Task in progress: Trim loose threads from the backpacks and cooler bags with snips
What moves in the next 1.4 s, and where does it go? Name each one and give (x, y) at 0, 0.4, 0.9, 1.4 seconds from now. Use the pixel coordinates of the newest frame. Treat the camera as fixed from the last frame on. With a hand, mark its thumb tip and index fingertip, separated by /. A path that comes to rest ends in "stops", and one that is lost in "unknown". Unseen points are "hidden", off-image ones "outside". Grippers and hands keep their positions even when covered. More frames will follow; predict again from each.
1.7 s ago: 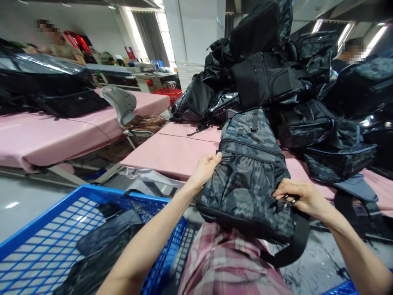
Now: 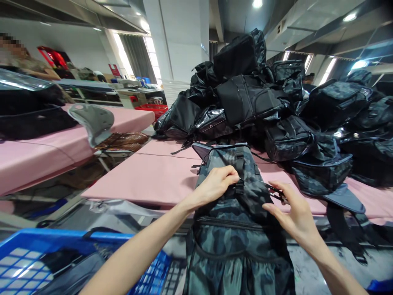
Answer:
small black thread snips: (277, 193) (252, 192) (251, 193) (268, 190)
right hand: (266, 202)/(268, 187) (258, 197)/(257, 192) (259, 197)/(257, 192) (263, 191)/(262, 187)

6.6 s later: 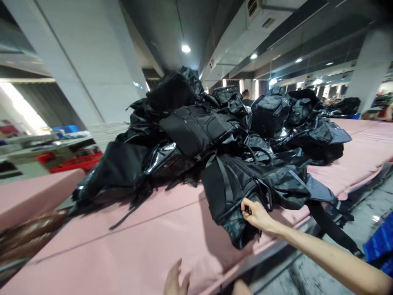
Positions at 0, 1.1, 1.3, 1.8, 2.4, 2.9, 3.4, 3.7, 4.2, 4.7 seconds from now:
black and camouflage cooler backpack: (239, 195) (227, 239) (227, 241) (227, 239) (226, 239) (225, 240) (225, 235) stops
small black thread snips: (247, 210) (262, 287) (260, 294) (249, 294) (249, 292) (251, 272) (254, 282) (242, 272) (228, 280) (223, 280)
left hand: (188, 268)/(185, 258) (241, 292)/(238, 286) (231, 285)/(235, 291) (235, 285)/outside outside outside (222, 294)/outside outside outside outside
right hand: (246, 213)/(243, 211) (256, 291)/(256, 279) (257, 294)/(255, 289) outside/(247, 292) outside/(248, 289) (240, 272)/(254, 284) (244, 283)/outside (246, 283)/(245, 265) (232, 288)/(233, 283) (230, 289)/(230, 285)

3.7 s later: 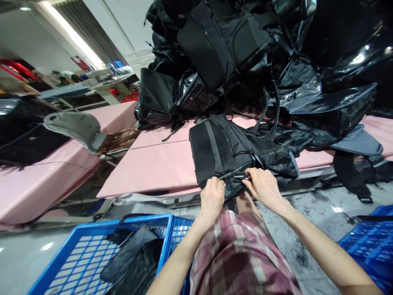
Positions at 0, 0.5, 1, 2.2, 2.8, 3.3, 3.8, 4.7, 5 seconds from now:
black and camouflage cooler backpack: (233, 154) (234, 154) (233, 153) (242, 156) (270, 153) (281, 163) (237, 162) (226, 141) (226, 141)
small black thread snips: (243, 176) (231, 177) (228, 176) (306, 159) outside outside (313, 141) (214, 153) (211, 156)
left hand: (223, 184)/(223, 188) (221, 186)/(222, 189) (223, 185)/(223, 189) (200, 153)/(201, 153) (213, 141)/(219, 144) (210, 156)/(213, 160) (170, 179)/(176, 182) (162, 135)/(166, 143) (162, 137)/(167, 144)
right hand: (244, 182)/(246, 174) (233, 182)/(235, 180) (232, 181)/(232, 180) (284, 159)/(286, 160) (372, 158)/(366, 156) (374, 154)/(368, 148) (297, 140)/(295, 136) (225, 150)/(222, 148) (220, 152)/(218, 152)

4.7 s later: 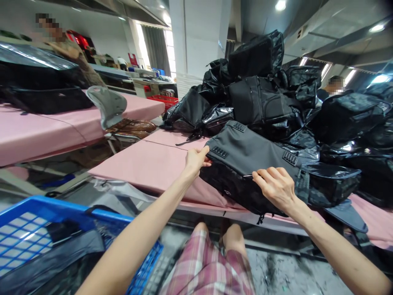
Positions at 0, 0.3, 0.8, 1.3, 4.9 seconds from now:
black and camouflage cooler backpack: (255, 170) (255, 170) (255, 170) (255, 170) (317, 216)
small black thread snips: (249, 176) (246, 178) (246, 179) (245, 179) outside
right hand: (259, 177)/(255, 175) (255, 177)/(251, 177) (255, 178)/(253, 178) (253, 177)/(253, 179) outside

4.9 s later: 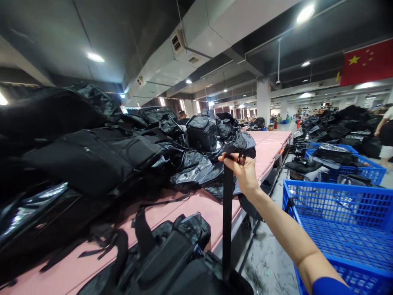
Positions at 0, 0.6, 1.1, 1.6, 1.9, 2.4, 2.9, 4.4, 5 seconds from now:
black and camouflage cooler backpack: (175, 264) (153, 286) outside outside outside outside outside outside outside
small black thread snips: (240, 159) outside (193, 243) (167, 292) (175, 289) (176, 282) (173, 286) (185, 259) (174, 280)
right hand: (224, 160)/(222, 156) (167, 282)/outside (186, 256)/(180, 248) (180, 288)/(175, 285) (184, 285)/(178, 279) (187, 281)/(180, 277) (185, 283)/(180, 283) (170, 280)/(179, 281) (180, 281)/(175, 276)

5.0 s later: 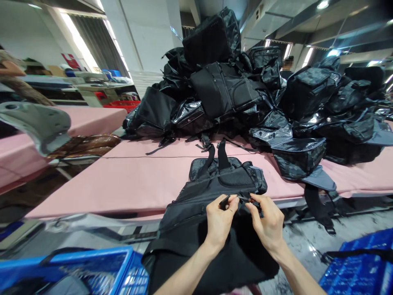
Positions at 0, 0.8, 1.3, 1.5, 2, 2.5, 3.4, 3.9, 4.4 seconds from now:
small black thread snips: (249, 201) (258, 196) (260, 201) (252, 203) (252, 208) (271, 196) (238, 204) (245, 198) (247, 204)
left hand: (237, 199)/(238, 201) (241, 198)/(240, 200) (240, 201)/(240, 206) (242, 202)/(241, 204) (242, 212)/(242, 216) (241, 227)/(238, 229) (228, 205)/(230, 209) (228, 203)/(229, 212) (230, 204)/(232, 216)
right hand: (252, 206)/(251, 200) (259, 201)/(257, 199) (259, 205)/(258, 202) (257, 209)/(254, 205) (260, 209)/(256, 207) (266, 201)/(261, 202) (240, 207)/(238, 202) (247, 205)/(244, 202) (240, 208)/(238, 206)

